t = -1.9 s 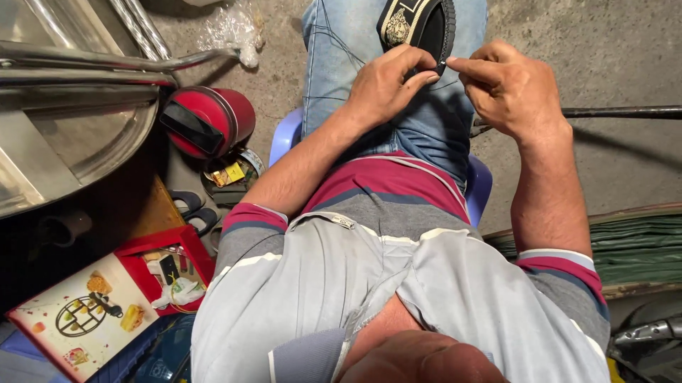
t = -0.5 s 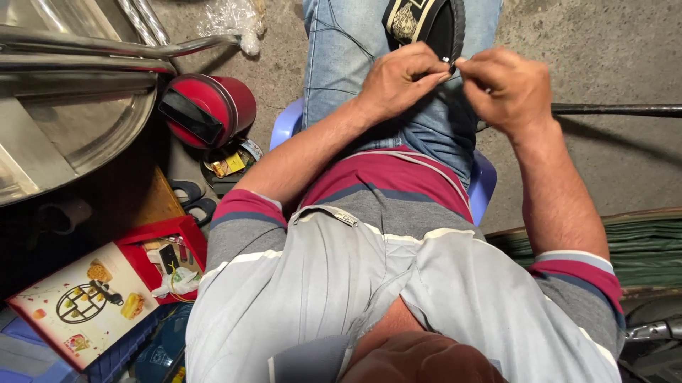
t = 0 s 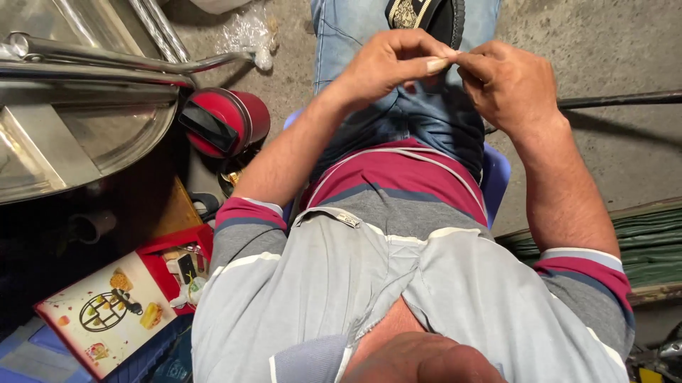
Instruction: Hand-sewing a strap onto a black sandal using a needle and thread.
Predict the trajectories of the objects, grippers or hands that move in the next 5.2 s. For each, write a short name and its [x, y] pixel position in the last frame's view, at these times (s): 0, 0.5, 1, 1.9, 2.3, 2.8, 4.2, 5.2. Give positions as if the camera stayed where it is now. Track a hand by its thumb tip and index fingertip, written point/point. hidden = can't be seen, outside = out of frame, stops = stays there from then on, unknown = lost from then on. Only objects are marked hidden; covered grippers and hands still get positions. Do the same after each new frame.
black sandal with gold patterned strap: [428, 15] [429, 19] [425, 21] [426, 22] [424, 20] [426, 27] outside outside
brass-handled sewing awl: [468, 54] [478, 62] [487, 69] [486, 67] [481, 66] [476, 66] [497, 15] [473, 26]
black sewing thread: [339, 48] [346, 45] [348, 43] [344, 48] [465, 53] [412, 71] [366, 67] [330, 60]
left hand: [443, 63]/[451, 59] [434, 65]/[469, 40] [428, 65]/[447, 30] [423, 76]/[430, 46] [419, 54]/[423, 51] [410, 77]/[419, 78] [345, 44]/[338, 76] [424, 48]/outside
right hand: [466, 72]/[454, 54] [471, 100]/[458, 63] [462, 70]/[466, 60] [460, 67]/[462, 70] [524, 46]/[526, 47] [473, 68]/[479, 45] outside/[483, 4] [446, 12]/[453, 6]

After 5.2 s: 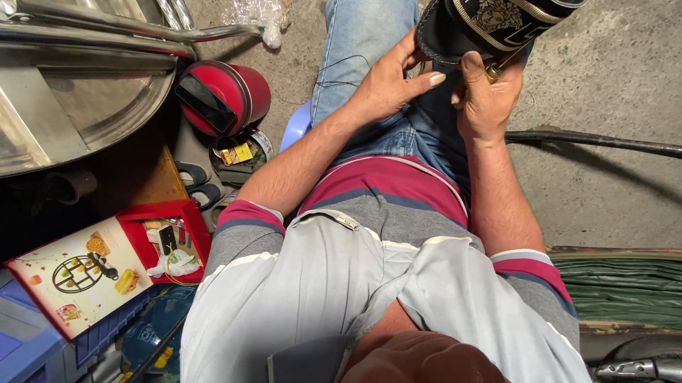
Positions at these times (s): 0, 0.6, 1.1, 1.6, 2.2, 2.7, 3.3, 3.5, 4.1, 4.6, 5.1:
black sandal with gold patterned strap: [490, 23] [490, 33] [445, 62] [455, 58] [455, 54] [458, 55] [459, 53] [460, 57] [459, 47] [454, 49] [455, 54]
brass-handled sewing awl: [494, 70] [521, 64] [485, 59] [477, 88] [469, 87] [483, 88] [478, 87] [476, 89] [470, 94] [502, 107] [513, 107]
black sewing thread: [343, 70] [355, 75] [349, 84] [353, 87] [353, 88] [356, 90] [357, 88] [341, 82] [356, 84] [349, 86] [346, 89]
left hand: [441, 77]/[436, 21] [421, 109]/[429, 115] [290, 53]/[285, 26] [451, 102]/[449, 94] [456, 98]/[457, 87] [473, 100]/[477, 89] [470, 99]/[470, 93] [431, 98]/[431, 97] [452, 94]/[483, 84] [450, 95]/[479, 82] [426, 112]/[452, 76]
right hand: [470, 53]/[478, 44] [493, 59]/[502, 59] [453, 64]/[477, 54] [479, 109]/[478, 82] [486, 105]/[476, 86] [494, 100]/[488, 85] [492, 95]/[485, 86] [487, 97]/[481, 90] [482, 113]/[479, 95] [477, 100]/[479, 100] [486, 102]/[479, 103]

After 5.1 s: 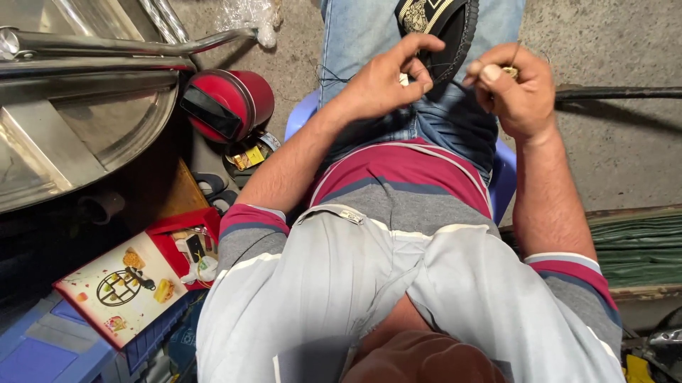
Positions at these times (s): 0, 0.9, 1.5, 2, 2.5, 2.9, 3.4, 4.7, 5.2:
brass-handled sewing awl: [510, 70] [489, 81] [502, 77] [484, 72] [466, 66] [470, 66] [469, 64] [508, 79] [467, 81]
black sewing thread: [335, 78] [451, 80] [465, 69] [351, 53] [349, 60] [350, 68] [344, 61] [345, 67] [342, 67]
left hand: [420, 89]/[442, 48] [423, 87]/[427, 94] [441, 61]/[458, 45] outside [453, 77]/[451, 65] [462, 75]/[461, 70] [446, 79]/[442, 77] [440, 85]/[466, 49] [440, 76]/[453, 28]
right hand: [480, 70]/[474, 72] [468, 78]/[471, 60] [474, 76]/[475, 76] [488, 81]/[480, 58] [488, 82]/[471, 65] [484, 81]/[475, 61] [482, 79]/[474, 65] [483, 76]/[486, 83] [451, 76]/[447, 68]

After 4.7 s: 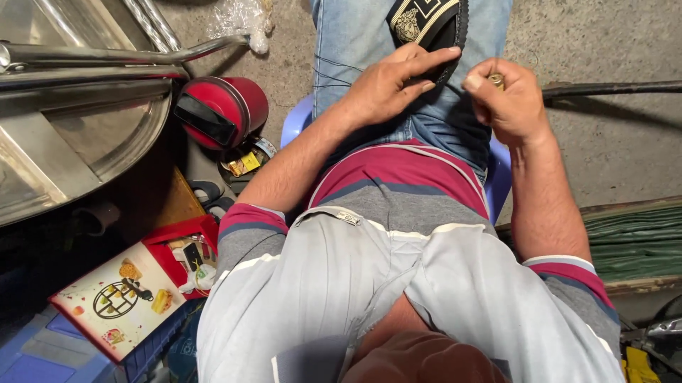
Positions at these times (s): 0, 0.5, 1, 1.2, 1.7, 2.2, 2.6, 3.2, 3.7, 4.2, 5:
brass-handled sewing awl: [496, 80] [456, 83] [471, 82] [476, 81] [484, 78] [488, 62] [450, 65] [456, 67] [463, 67] [464, 63] [459, 67]
black sewing thread: [336, 72] [332, 73] [475, 66] [438, 70] [448, 83] [329, 83] [425, 63] [343, 50] [349, 60] [347, 58] [344, 51]
left hand: [430, 87]/[453, 52] [429, 79]/[440, 32] [421, 76]/[427, 69] [409, 78]/[419, 77] [432, 83]/[439, 58] [428, 60]/[432, 43] [396, 51]/[396, 25] [442, 79]/[442, 71] [453, 78]/[456, 69] [455, 74]/[456, 70] [448, 65]/[456, 60]
right hand: [471, 78]/[474, 85] [440, 78]/[435, 71] [669, 37]/outside [464, 74]/[467, 61] [455, 80]/[456, 80] [475, 69]/[472, 57] [474, 85]/[458, 67] [487, 86]/[462, 66] [482, 84]/[469, 62] [481, 72]/[468, 62] [472, 80]/[462, 70]

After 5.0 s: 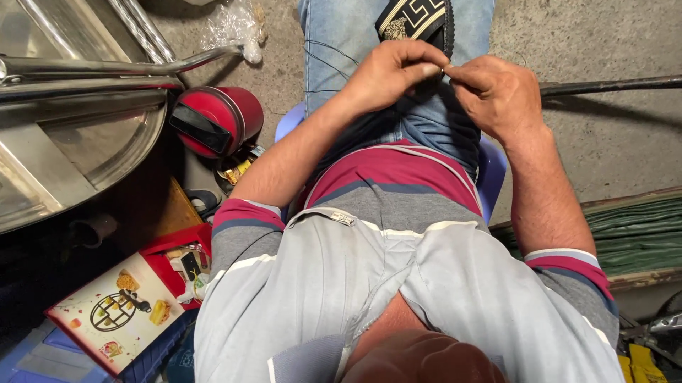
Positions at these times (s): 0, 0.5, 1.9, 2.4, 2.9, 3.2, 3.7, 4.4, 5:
black sandal with gold patterned strap: [419, 27] [417, 30] [414, 32] [426, 35] [422, 40] [427, 35] [421, 30] [429, 41] [427, 39]
brass-handled sewing awl: [444, 70] hidden hidden [470, 91] [476, 92] [478, 61] [438, 78] [455, 77] [443, 77]
black sewing thread: [332, 57] [329, 69] [462, 63] [439, 86] [438, 92] [402, 76] [332, 45] [349, 67] [339, 56]
left hand: [433, 67]/[440, 63] [433, 72]/[456, 58] [401, 79]/[407, 76] [392, 78]/[408, 82] [419, 72]/[428, 70] [397, 58]/[401, 62] [427, 93]/[428, 73] [449, 88]/[450, 80] [429, 94]/[425, 91]
right hand: [458, 82]/[448, 72] [508, 100]/[485, 76] unknown

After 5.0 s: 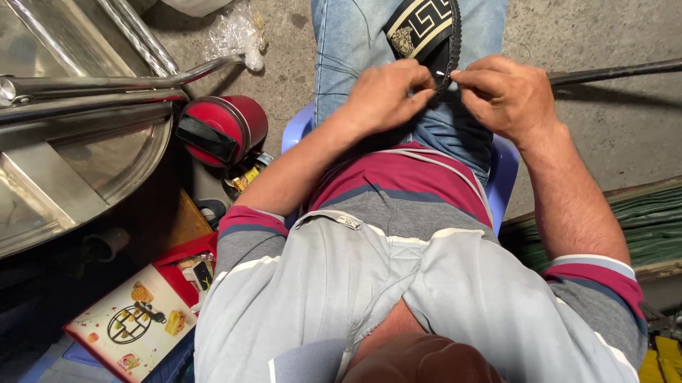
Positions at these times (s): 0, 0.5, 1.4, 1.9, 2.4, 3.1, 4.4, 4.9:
brass-handled sewing awl: [447, 73] [447, 77] [479, 85] [440, 90] [648, 78] [474, 86] [445, 72] [455, 76]
black sewing thread: [339, 60] [336, 73] [333, 75] [330, 75] [462, 87] [441, 80] [339, 58] [345, 65]
left hand: [432, 92]/[428, 89] [431, 77]/[434, 61] [418, 96]/[421, 74] [415, 88]/[422, 67] [403, 94]/[409, 88] [422, 88]/[435, 73] [436, 84]/[434, 77] [450, 84]/[450, 78]
right hand: [467, 83]/[454, 73] [460, 88]/[455, 77] [453, 90]/[457, 89] [425, 89]/[424, 81] [665, 60]/[648, 62] [458, 84]/[451, 80] [479, 91]/[453, 72] [472, 85]/[461, 66]

